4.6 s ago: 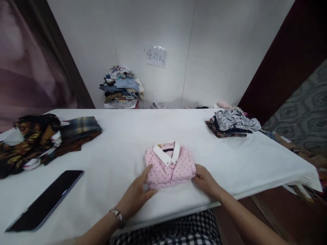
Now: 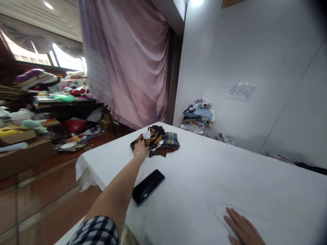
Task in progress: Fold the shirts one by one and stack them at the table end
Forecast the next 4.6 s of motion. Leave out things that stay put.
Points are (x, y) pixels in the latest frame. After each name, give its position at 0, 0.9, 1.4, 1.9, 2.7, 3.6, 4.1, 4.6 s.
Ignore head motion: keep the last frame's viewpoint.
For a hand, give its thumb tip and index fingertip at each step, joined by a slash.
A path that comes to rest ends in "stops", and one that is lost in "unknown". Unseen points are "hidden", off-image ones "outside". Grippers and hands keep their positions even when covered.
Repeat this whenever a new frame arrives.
black shirt with gold flowers: (150, 139) (182, 147) outside outside outside outside hidden (302, 179)
left hand: (148, 146)/(146, 142) (190, 135)/(195, 133) (252, 224)/(254, 226) (203, 173)/(200, 173) (251, 231)/(251, 225) (200, 213)/(194, 189) unknown

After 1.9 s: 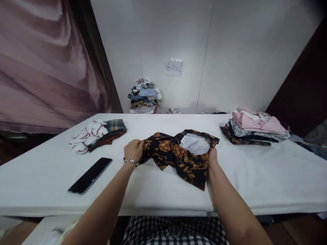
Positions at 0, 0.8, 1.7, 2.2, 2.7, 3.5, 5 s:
black shirt with gold flowers: (178, 155) (172, 155) (158, 157) (134, 158) (183, 118) (178, 142) (178, 141)
left hand: (142, 142)/(142, 144) (171, 158)/(172, 156) (143, 169)/(138, 156) unknown
right hand: (207, 142)/(203, 143) (203, 141)/(200, 140) (183, 151)/(180, 151) (173, 164)/(163, 155) (209, 125)/(212, 121) (183, 158)/(181, 160) (263, 143)/(260, 142)

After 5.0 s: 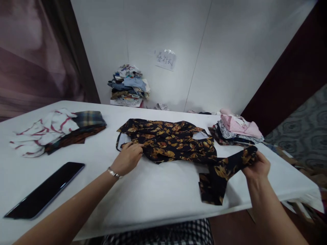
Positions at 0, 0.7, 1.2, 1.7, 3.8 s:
black shirt with gold flowers: (171, 143) (174, 150) (174, 157) (171, 157) (162, 144)
left hand: (141, 153)/(142, 156) (144, 176)/(143, 178) (128, 155)/(125, 149) (118, 153)/(113, 157) (134, 161)/(132, 152)
right hand: (252, 148)/(249, 146) (215, 162)/(213, 158) (227, 157)/(228, 155) (220, 158)/(220, 154) unknown

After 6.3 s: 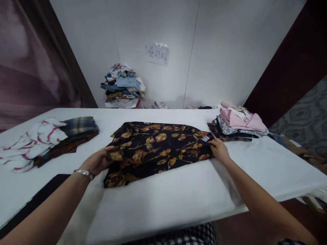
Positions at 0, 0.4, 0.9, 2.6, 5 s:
black shirt with gold flowers: (157, 149) (154, 149) (156, 148) (157, 165) (163, 163)
left hand: (112, 150)/(113, 144) (114, 160)/(116, 150) (122, 177)/(131, 168) (123, 116)/(120, 120) (140, 129)/(139, 122)
right hand: (211, 144)/(206, 143) (213, 149)/(208, 149) (216, 157)/(208, 148) (190, 127)/(190, 128) (190, 92)/(183, 94)

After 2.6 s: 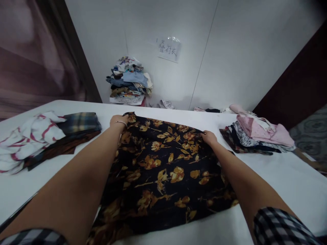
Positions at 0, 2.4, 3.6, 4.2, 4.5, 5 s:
black shirt with gold flowers: (163, 174) (172, 174) (172, 194) (166, 208) (160, 200) (162, 188)
left hand: (129, 115)/(125, 119) (147, 132)/(146, 123) (116, 185)/(127, 180) (151, 211)/(152, 200) (163, 207)/(179, 209) (161, 215)/(172, 218)
right hand: (201, 133)/(201, 133) (210, 93)/(201, 96) (325, 203)/(300, 168) (270, 215)/(259, 163) (190, 182)/(176, 161) (197, 148)/(192, 145)

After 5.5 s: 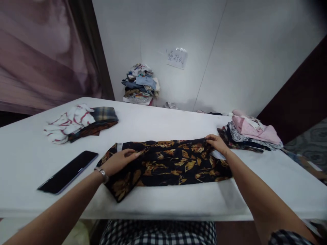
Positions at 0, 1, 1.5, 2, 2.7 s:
black shirt with gold flowers: (166, 163) (172, 163) (159, 164) (174, 162) (191, 163)
left hand: (138, 154)/(136, 154) (130, 148)/(125, 142) unknown
right hand: (206, 141)/(206, 140) (202, 141)/(200, 136) (201, 147)/(202, 140) (189, 152)/(190, 142) (180, 167)/(178, 158)

